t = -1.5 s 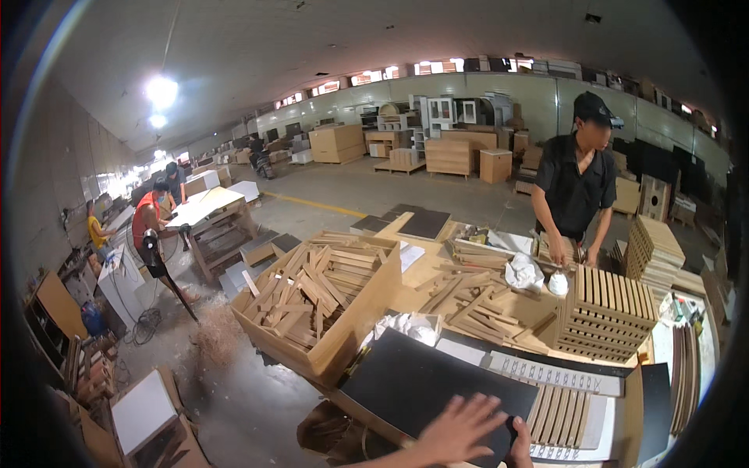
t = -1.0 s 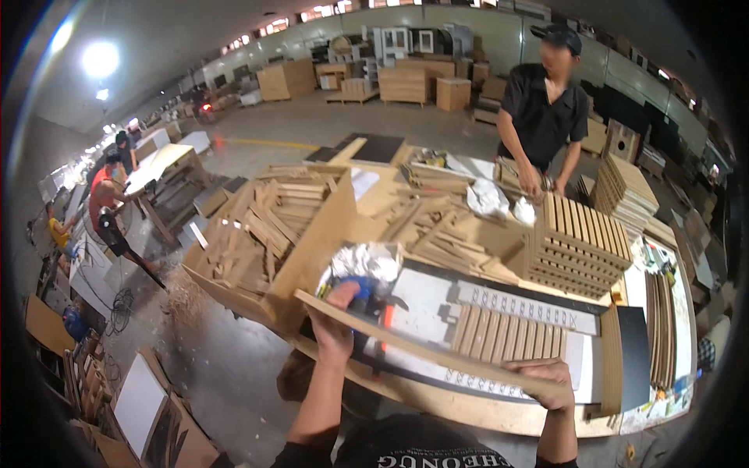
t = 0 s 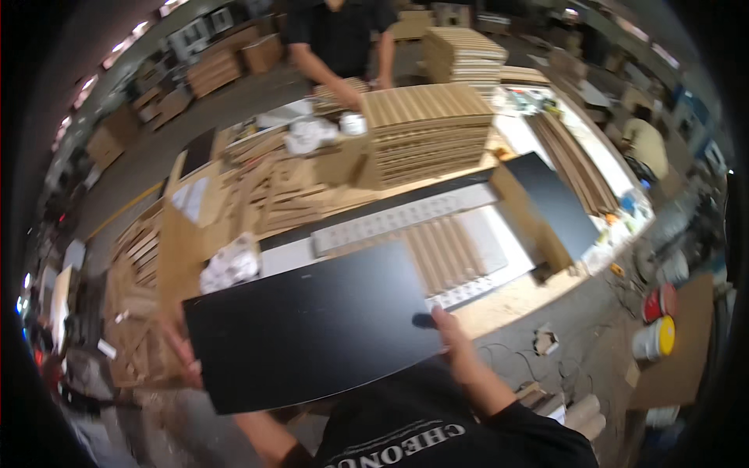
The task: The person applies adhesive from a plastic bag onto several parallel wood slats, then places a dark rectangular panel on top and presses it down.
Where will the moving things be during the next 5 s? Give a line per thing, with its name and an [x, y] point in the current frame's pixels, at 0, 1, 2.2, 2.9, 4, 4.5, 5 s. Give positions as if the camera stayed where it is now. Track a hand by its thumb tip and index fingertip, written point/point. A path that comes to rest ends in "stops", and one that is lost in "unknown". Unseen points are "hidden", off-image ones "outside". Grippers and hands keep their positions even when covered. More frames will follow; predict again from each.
black rectangular panel: [314, 331] [340, 334] [355, 301] [444, 289] [430, 289] [422, 275] [415, 272]
left hand: [192, 352]/[165, 291] [218, 337]/[181, 325] [216, 381]/[211, 358] [291, 338]/[307, 316] [354, 311]/[343, 306] [357, 295]/[341, 290] [350, 297]/[336, 290]
right hand: [434, 304]/[402, 308] [431, 326]/[416, 304] [474, 330]/[455, 308] [553, 252]/[534, 247] [497, 249]/[497, 242] [483, 240]/[483, 230] [477, 242]/[476, 231]

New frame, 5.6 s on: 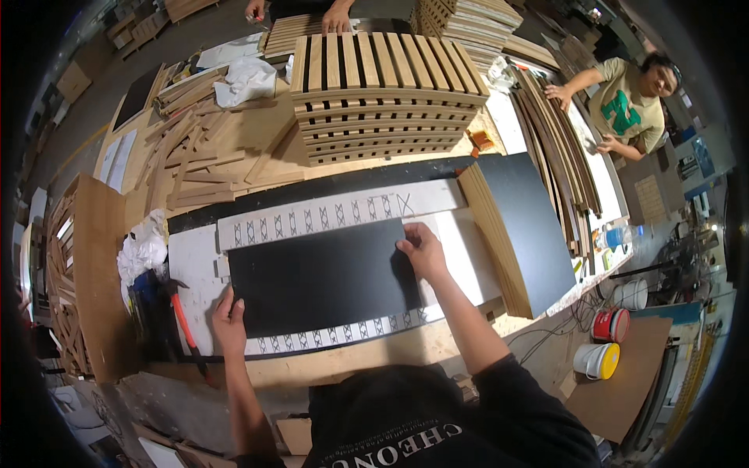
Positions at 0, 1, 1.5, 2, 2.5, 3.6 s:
black rectangular panel: [322, 278] [328, 273] [331, 274] [333, 274] [341, 273] [317, 246]
claw hammer with orange handle: [183, 322] [183, 322] [197, 334] [220, 311] [233, 353] [247, 355]
left hand: [239, 302]/[230, 287] [220, 308]/[208, 296] [201, 328]/[198, 316] [223, 321]/[219, 299] [245, 354]/[238, 326] [253, 348]/[235, 332]
right hand: [399, 243]/[403, 231] [412, 283]/[424, 262] [271, 297]/[270, 271] [270, 295]/[270, 272] [280, 298]/[280, 277] [404, 270]/[410, 254]

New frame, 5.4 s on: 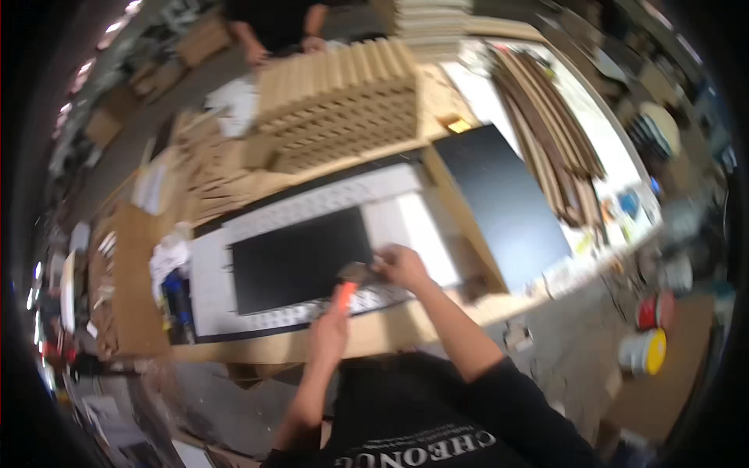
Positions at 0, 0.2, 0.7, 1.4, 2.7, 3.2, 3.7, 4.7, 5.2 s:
black rectangular panel: [302, 260] [322, 251] [325, 252] [348, 245] [320, 259] [316, 256] [318, 256] [302, 265] [308, 262]
claw hammer with orange handle: [339, 307] [377, 257] [358, 258] [268, 296] [203, 289] stops
left hand: [351, 308]/[345, 283] [378, 266]/[368, 244] [364, 258]/[352, 236] [274, 297]/[263, 277] [261, 312]/[250, 282] [274, 313]/[255, 301] [282, 300]/[272, 298] [273, 302]/[254, 282] [283, 301]/[262, 280]
right hand: [377, 264]/[383, 252] [405, 262]/[405, 252] [409, 256]/[409, 245] [426, 254]/[428, 243] [403, 283]/[414, 255] [404, 264]/[418, 242] [417, 251]/[420, 230] [299, 296]/[282, 274] [297, 299]/[278, 280]

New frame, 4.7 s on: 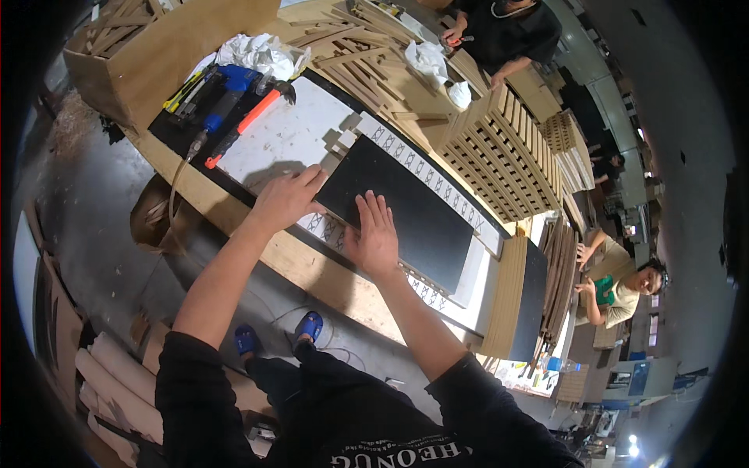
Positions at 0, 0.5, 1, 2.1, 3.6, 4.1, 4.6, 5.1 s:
right hand: [352, 230]/[363, 198] [344, 230]/[351, 198] [334, 223]/[342, 190] [349, 235]/[361, 206] [353, 237]/[361, 214] [357, 240]/[364, 217] [365, 246]/[369, 224] [368, 246]/[377, 222]

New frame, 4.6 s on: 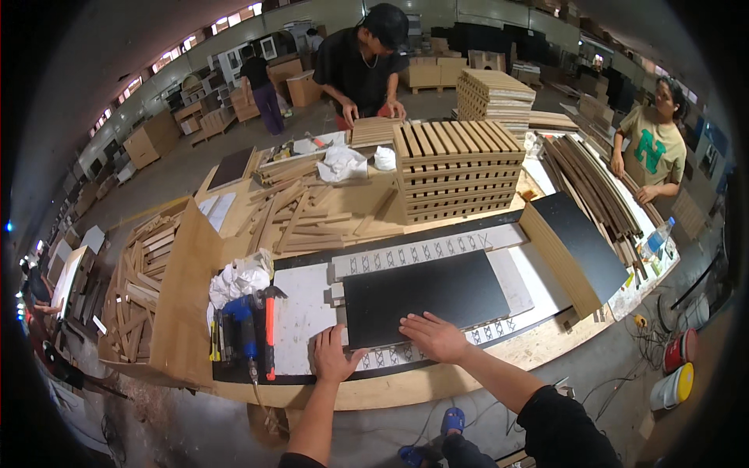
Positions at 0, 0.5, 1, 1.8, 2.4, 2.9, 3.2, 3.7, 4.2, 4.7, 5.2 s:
right hand: [416, 343]/[404, 328] [419, 341]/[408, 322] [421, 340]/[412, 324] [441, 336]/[432, 322] [449, 334]/[441, 321] [450, 334]/[440, 320] [461, 332]/[449, 317] [461, 332]/[452, 316] [467, 332]/[459, 316] [474, 325]/[469, 304] [471, 328]/[468, 304]

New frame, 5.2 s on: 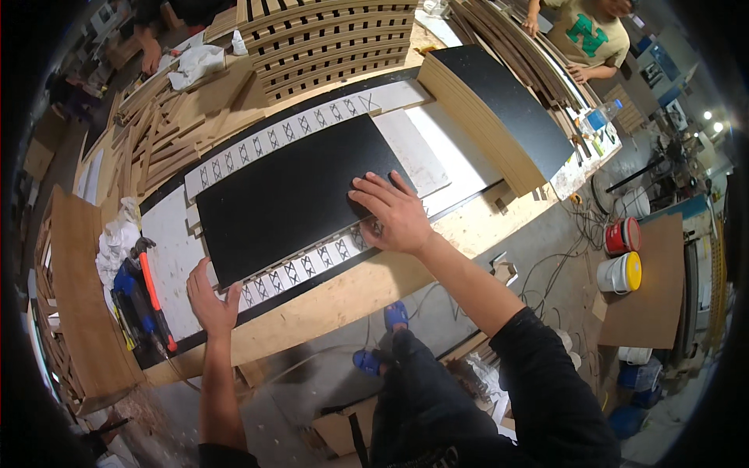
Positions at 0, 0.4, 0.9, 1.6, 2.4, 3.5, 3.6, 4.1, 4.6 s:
black rectangular panel: [300, 199] [298, 205] [300, 197] [297, 201] [309, 196] [282, 200] [293, 199] [298, 201] [302, 212]
right hand: [367, 225]/[354, 195] [365, 236]/[351, 207] [360, 235]/[347, 213] [383, 222]/[387, 193] [409, 213]/[405, 188] [399, 208]/[389, 182] [406, 207]/[397, 183] [412, 207]/[403, 183] [401, 179]/[406, 177]

